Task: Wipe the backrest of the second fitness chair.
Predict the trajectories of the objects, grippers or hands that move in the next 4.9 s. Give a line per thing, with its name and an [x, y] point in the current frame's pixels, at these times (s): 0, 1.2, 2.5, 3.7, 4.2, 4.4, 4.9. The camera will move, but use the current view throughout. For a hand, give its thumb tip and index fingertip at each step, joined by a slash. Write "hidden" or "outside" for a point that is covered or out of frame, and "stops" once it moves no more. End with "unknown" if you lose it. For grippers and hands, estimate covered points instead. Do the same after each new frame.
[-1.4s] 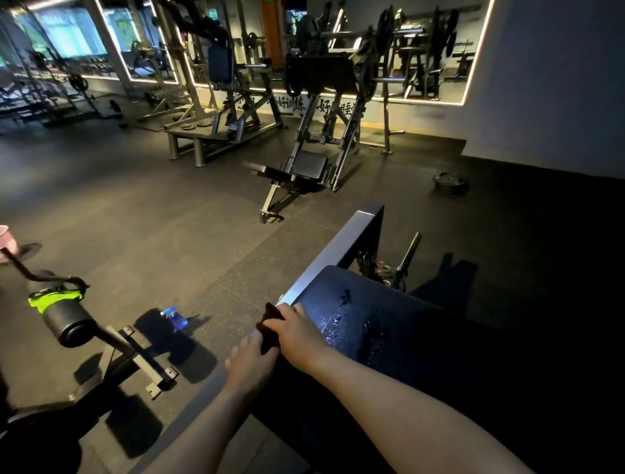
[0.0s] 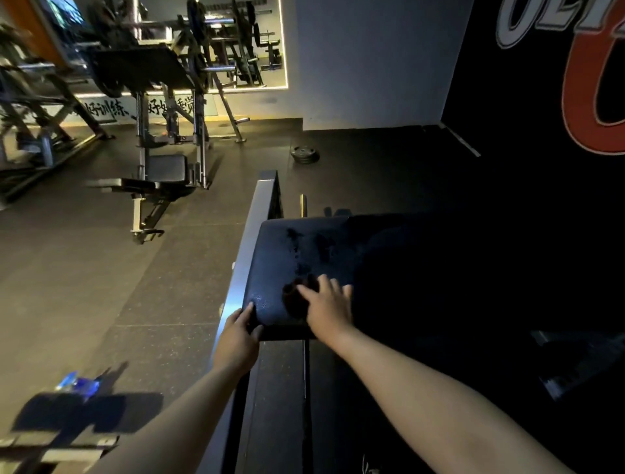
dark brown cloth: [297, 298] [246, 298] [246, 307] [252, 243] [243, 265] [229, 294] [261, 318]
left hand: [262, 328]/[251, 304] [237, 342]/[245, 308] [232, 313]/[239, 312] [239, 280]/[248, 283] [231, 293]/[239, 284] [230, 320]/[236, 309] [255, 334]/[251, 307]
right hand: [317, 302]/[301, 279] [260, 333]/[240, 296] [247, 317]/[243, 299] [255, 228]/[254, 229] [245, 254]/[245, 260] [234, 293]/[234, 297] [281, 321]/[268, 312]

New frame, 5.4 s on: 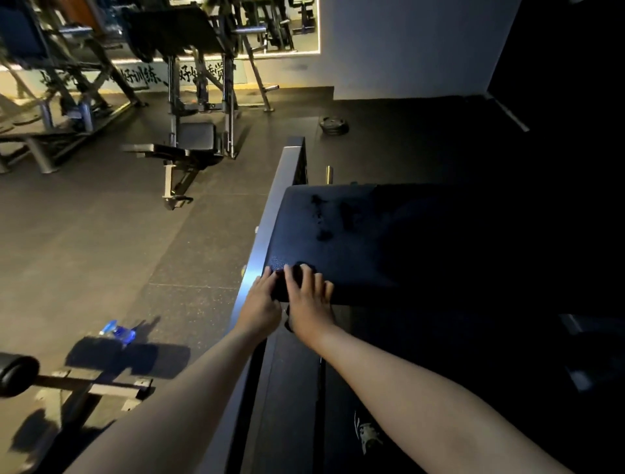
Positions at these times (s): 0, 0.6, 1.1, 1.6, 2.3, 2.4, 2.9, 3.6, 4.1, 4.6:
dark brown cloth: [291, 281] [343, 277] [332, 279] [399, 278] [398, 280] [378, 280] [268, 285] [325, 306] [317, 302] [328, 299]
left hand: [267, 304]/[279, 272] [287, 306]/[280, 269] [313, 303]/[304, 268] [363, 309]/[349, 271] [359, 314]/[342, 278] [346, 320]/[326, 285] [268, 303]/[266, 292] [330, 302]/[331, 313] [325, 299]/[321, 311] [332, 291]/[322, 302]
right hand: [293, 309]/[288, 266] [367, 310]/[365, 271] [360, 306]/[346, 262] [401, 294]/[415, 263] [415, 303]/[409, 274] [390, 298]/[382, 269] [279, 315]/[257, 288] [352, 293]/[341, 277] [375, 291]/[366, 275] [415, 300]/[407, 278]

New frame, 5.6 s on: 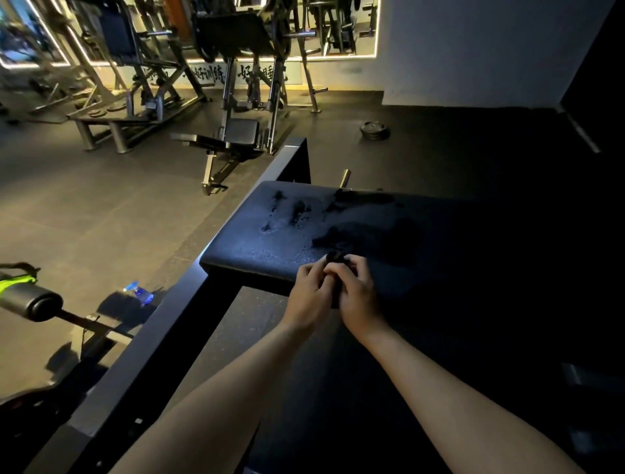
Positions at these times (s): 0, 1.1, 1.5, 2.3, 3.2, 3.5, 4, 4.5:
dark brown cloth: [334, 259] [351, 252] [320, 239] [240, 209] [213, 234] [244, 193] hidden hidden
left hand: [335, 272]/[336, 259] [276, 290]/[280, 260] [244, 263]/[237, 247] [223, 242]/[216, 235] [224, 239]/[205, 235] [218, 233]/[213, 237] [219, 227]/[215, 231] [219, 238]/[191, 225]
right hand: [336, 279]/[328, 265] [349, 269]/[342, 246] [325, 251]/[319, 235] [242, 215]/[235, 213] [221, 225]/[211, 236] [249, 187]/[248, 192] [250, 187]/[249, 191] [230, 208]/[231, 212]

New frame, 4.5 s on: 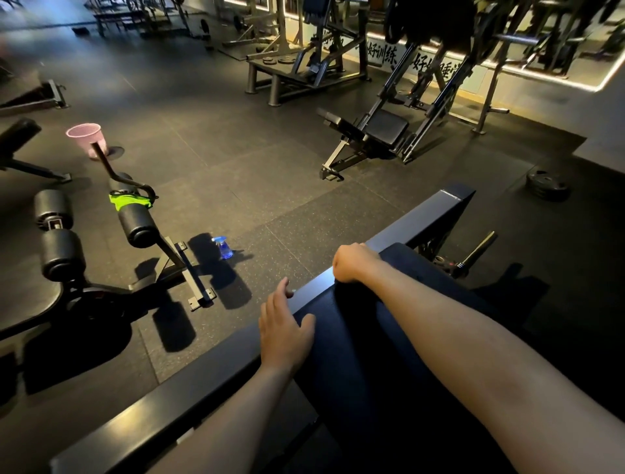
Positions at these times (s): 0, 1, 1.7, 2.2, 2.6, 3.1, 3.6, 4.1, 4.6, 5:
dark brown cloth: hidden [449, 284] [376, 243] [422, 255] [406, 252] [385, 240] [453, 285] [458, 298] [448, 265] [526, 323]
left hand: [309, 316]/[285, 278] [361, 304]/[357, 276] [374, 292]/[366, 267] [373, 292]/[366, 268] [373, 293]/[366, 267] [373, 284]/[369, 269] [400, 276]/[397, 264] [399, 277]/[400, 265] [409, 286]/[416, 269] [406, 288]/[417, 274]
right hand: [341, 268]/[339, 269] [423, 295]/[437, 276] [380, 258]/[372, 237] [432, 269]/[429, 253] [414, 271]/[404, 252] [390, 243]/[386, 239] [450, 272]/[447, 279] [472, 277]/[477, 280] [444, 279]/[439, 268] [534, 336]/[525, 321]

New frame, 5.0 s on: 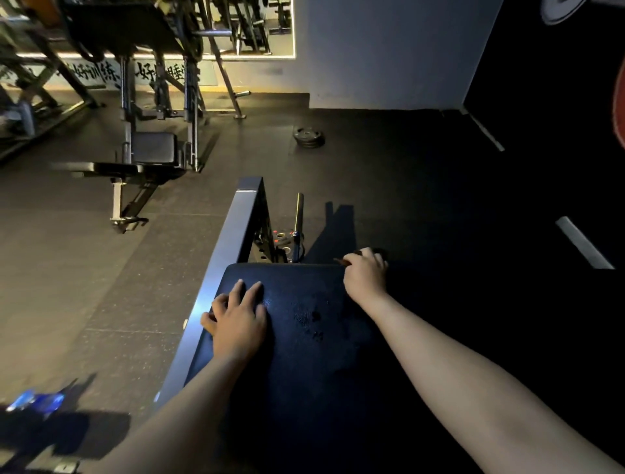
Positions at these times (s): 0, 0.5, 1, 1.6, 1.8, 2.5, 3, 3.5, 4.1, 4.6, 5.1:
dark brown cloth: [347, 261] [280, 288] [278, 284] [297, 266] [317, 265] [343, 275] [343, 284] [388, 286] [389, 260] [337, 278] [333, 342]
left hand: [258, 303]/[259, 283] [249, 309]/[247, 286] [249, 308]/[249, 285] [270, 306]/[269, 281] [281, 304]/[273, 282] [325, 292]/[311, 267] [327, 290]/[311, 267] [329, 289]/[324, 264] [328, 293]/[325, 267] [322, 309]/[316, 288] [298, 363]/[295, 334]
right hand: [356, 267]/[346, 259] [306, 309]/[289, 296] [281, 330]/[267, 313] [293, 287]/[282, 273] [328, 280]/[316, 265] [346, 259]/[348, 258] [335, 260]/[332, 262] [385, 257]/[383, 258] [405, 264]/[392, 255] [369, 294]/[348, 273] [348, 392]/[325, 375]

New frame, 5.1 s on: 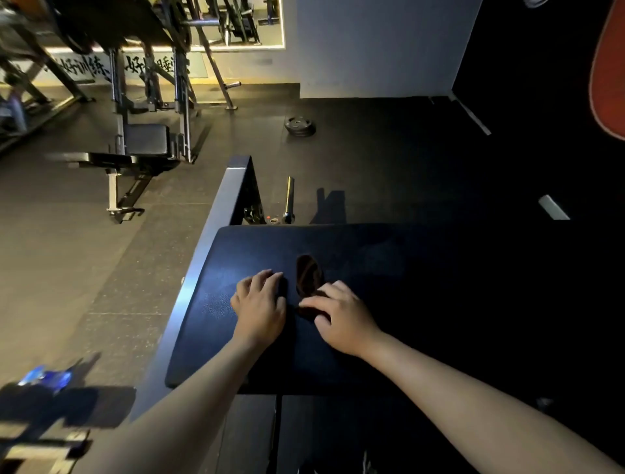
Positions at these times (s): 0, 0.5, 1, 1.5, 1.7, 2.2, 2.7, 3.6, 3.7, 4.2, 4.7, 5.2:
dark brown cloth: [310, 277] [305, 290] [358, 330] [327, 349] [364, 358] [324, 353] [434, 347] [494, 365] [438, 365] [504, 352] [424, 364] [494, 327]
left hand: [280, 294]/[279, 276] [263, 341]/[256, 316] [275, 384]/[262, 351] [282, 409]/[265, 358] [276, 418]/[267, 359] [278, 422]/[269, 361] [349, 420]/[342, 358] [387, 417]/[391, 361] [377, 416]/[382, 360] [371, 409]/[370, 359] stops
right hand: [322, 315]/[303, 304] [309, 323]/[289, 308] [387, 358]/[369, 332] [351, 399]/[324, 362] [397, 400]/[376, 364] [323, 398]/[302, 370] [444, 401]/[423, 365] [460, 400]/[451, 360] [414, 406]/[397, 373] [518, 396]/[516, 354] [427, 396]/[410, 369] [496, 350]/[497, 339]

